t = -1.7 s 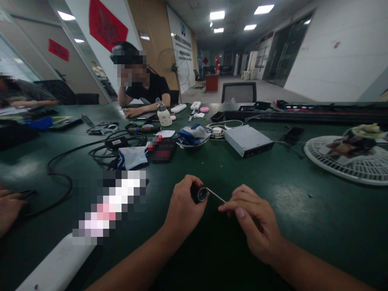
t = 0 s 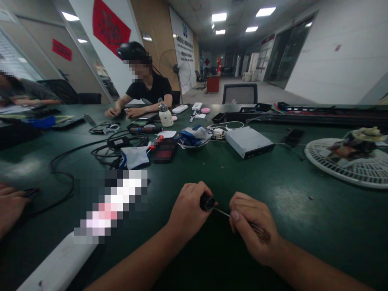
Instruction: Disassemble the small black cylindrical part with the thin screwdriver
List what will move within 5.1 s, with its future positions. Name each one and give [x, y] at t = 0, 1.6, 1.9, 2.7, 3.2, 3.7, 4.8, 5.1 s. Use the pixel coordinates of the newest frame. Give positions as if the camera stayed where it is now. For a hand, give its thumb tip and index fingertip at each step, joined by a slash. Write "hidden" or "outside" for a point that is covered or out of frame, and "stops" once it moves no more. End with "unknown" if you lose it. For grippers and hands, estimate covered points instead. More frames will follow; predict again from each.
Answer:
small black cylindrical part: [207, 202] [216, 203] [216, 203] [210, 202] [212, 204] [214, 208] [205, 201] [206, 202]
thin screwdriver with amber handle: [242, 222] hidden outside [235, 200] [242, 196] [246, 197] [238, 217] [241, 217]
small round metal insert: hidden [225, 218] [225, 218] [222, 207] [220, 201] hidden hidden hidden
left hand: [213, 202]/[210, 198] [212, 201]/[224, 197] [211, 201]/[224, 195] [211, 204]/[220, 196] [216, 208]/[223, 198] [217, 210]/[227, 203] [212, 199]/[208, 196] [213, 201]/[209, 198]

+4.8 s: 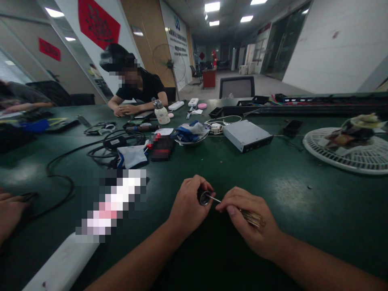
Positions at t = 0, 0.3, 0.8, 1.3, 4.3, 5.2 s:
small black cylindrical part: [204, 196] [205, 197] [206, 199] [206, 200] hidden [216, 189]
thin screwdriver with amber handle: [236, 210] [240, 210] [237, 218] [240, 215] [244, 193] [246, 185]
right hand: [229, 209]/[215, 212] [229, 207]/[220, 216] [226, 215]/[220, 227] [227, 211]/[222, 223] [238, 200]/[235, 199] [229, 190]/[239, 192]

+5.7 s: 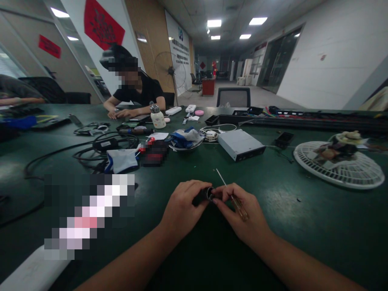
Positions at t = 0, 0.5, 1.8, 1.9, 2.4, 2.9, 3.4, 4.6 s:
thin screwdriver with amber handle: [233, 196] [237, 197] [229, 210] stops
left hand: [207, 200]/[212, 189] [210, 204]/[216, 193] [199, 197]/[206, 190] stops
right hand: [218, 202]/[225, 204] [221, 201]/[230, 205] [219, 205]/[212, 211] [222, 202]/[214, 210] [222, 202]/[215, 211] [221, 204]/[215, 212] [219, 209]/[214, 218] [219, 207]/[215, 214]

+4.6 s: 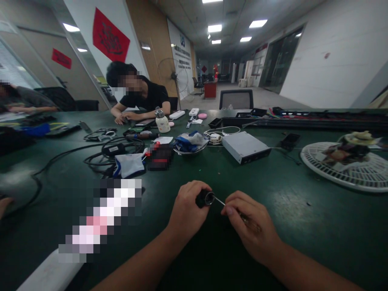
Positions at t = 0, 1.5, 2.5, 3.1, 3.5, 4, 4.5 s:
small black cylindrical part: [205, 198] [205, 196] [198, 192] [203, 196] [212, 202] [216, 207] [207, 198]
thin screwdriver with amber handle: [238, 214] [240, 212] [225, 210] [237, 199] [241, 198] [240, 196] [241, 200]
left hand: [205, 200]/[211, 193] [199, 196]/[215, 189] [193, 196]/[200, 180] [199, 199]/[209, 189] [210, 203]/[222, 194] [215, 209]/[224, 201] [205, 203]/[212, 193]
right hand: [227, 210]/[223, 218] [229, 203]/[228, 218] [224, 217]/[218, 222] [226, 207]/[229, 207] [228, 204]/[235, 206] [226, 207]/[233, 204] [242, 198]/[226, 197]

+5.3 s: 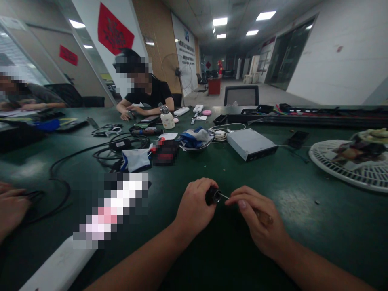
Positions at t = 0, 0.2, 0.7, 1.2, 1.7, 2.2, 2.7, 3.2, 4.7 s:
thin screwdriver with amber handle: [246, 209] [245, 212] [249, 210] [248, 210] [247, 210] [249, 210] [236, 203] [249, 193] [250, 212]
right hand: [238, 201]/[227, 208] [236, 204]/[226, 215] [238, 201]/[230, 214] [238, 201]/[233, 214] [238, 203]/[233, 215] [242, 202]/[235, 213] [227, 215]/[228, 211] [232, 203]/[242, 203] [241, 204]/[230, 217]

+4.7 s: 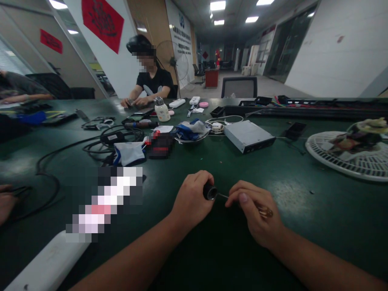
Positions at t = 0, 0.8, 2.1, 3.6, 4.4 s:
thin screwdriver with amber handle: [246, 205] [243, 209] [241, 214] [241, 211] [240, 211]
right hand: [237, 196]/[226, 210] [234, 202]/[226, 215] [229, 208]/[225, 220] stops

